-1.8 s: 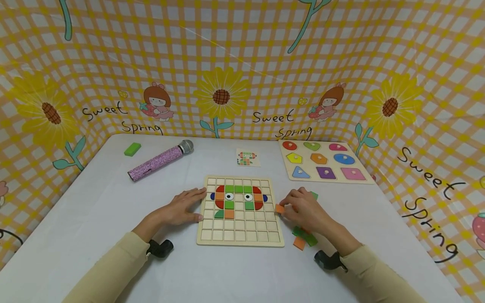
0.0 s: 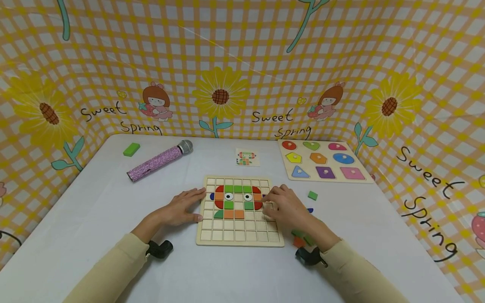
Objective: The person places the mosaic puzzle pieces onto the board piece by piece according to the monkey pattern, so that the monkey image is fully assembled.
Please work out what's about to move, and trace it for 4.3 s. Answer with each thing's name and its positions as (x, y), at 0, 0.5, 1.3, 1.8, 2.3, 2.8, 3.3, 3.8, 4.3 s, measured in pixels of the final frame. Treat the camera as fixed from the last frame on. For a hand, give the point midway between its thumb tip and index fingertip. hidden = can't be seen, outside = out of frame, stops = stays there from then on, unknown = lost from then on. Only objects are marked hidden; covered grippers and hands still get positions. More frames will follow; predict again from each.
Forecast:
light green square tile: (308, 240) (308, 240) (309, 239) (310, 239) (312, 241) (301, 238) (249, 226) (224, 221) (218, 223)
right hand: (275, 206) (314, 196) (318, 235) (321, 241) (323, 241) (312, 238) (263, 226) (236, 221) (231, 222)

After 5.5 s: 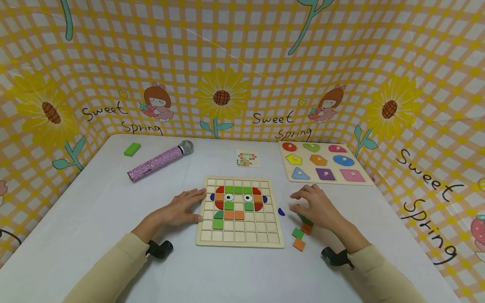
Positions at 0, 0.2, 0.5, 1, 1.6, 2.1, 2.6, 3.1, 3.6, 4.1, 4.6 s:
green square tile: hidden hidden hidden (313, 197) (310, 194) (275, 200) (238, 221) (229, 225) stops
right hand: (302, 203) (313, 203) (318, 203) (322, 199) (324, 196) (290, 202) (253, 219) (244, 224) (258, 217) (295, 206) (308, 207)

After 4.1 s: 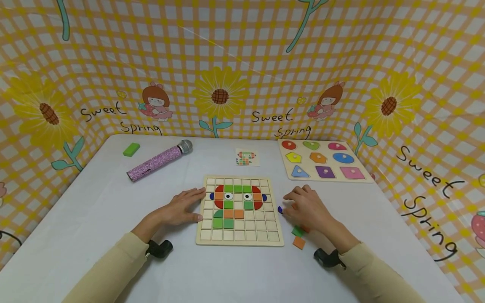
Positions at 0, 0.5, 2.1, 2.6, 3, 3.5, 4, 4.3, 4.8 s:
orange square tile: (297, 206) (296, 206) (243, 223) stops
right hand: (295, 205) (308, 205) (256, 222) (253, 223) (259, 221) (299, 216) (323, 220) (325, 221) (321, 221)

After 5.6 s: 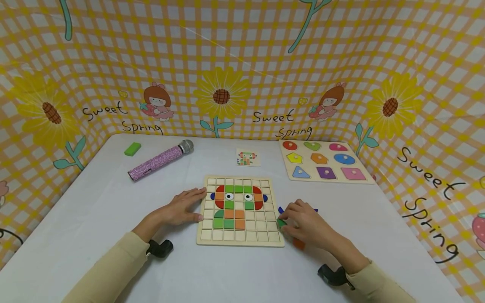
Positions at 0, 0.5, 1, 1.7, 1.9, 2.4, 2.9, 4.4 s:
green quarter-circle tile: (281, 223) (257, 224) (250, 224) stops
orange square tile: (299, 244) (299, 244) (299, 244) (299, 244) (299, 244) (299, 244) (299, 244) (224, 234)
right hand: (293, 224) (269, 223) (263, 223) (272, 220) (286, 219) (308, 237) (314, 246) (240, 232)

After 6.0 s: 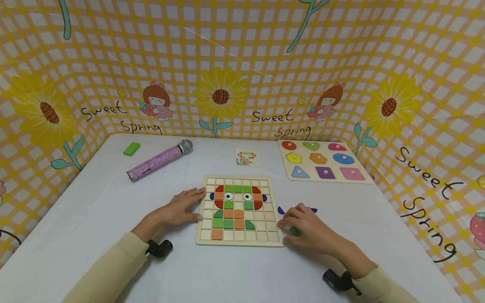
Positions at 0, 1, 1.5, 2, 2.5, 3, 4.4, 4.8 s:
green square tile: (295, 231) (295, 236) (297, 236) (270, 233) (237, 234) (228, 234) stops
right hand: (292, 232) (305, 230) (309, 235) (284, 233) (251, 232) (244, 232) (309, 226) (319, 227)

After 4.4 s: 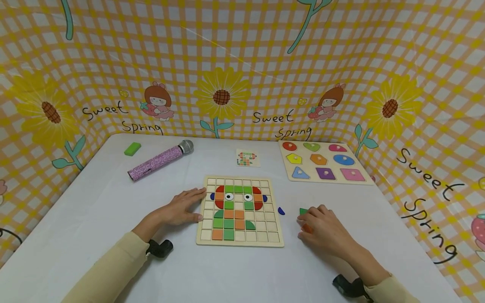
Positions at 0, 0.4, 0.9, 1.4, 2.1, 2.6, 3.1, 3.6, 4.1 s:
orange square tile: (307, 228) (308, 228) (298, 227) (256, 233) (240, 235) stops
right hand: (310, 227) (320, 228) (310, 228) (269, 233) (254, 233) (269, 225) (306, 214) (315, 214) (319, 213)

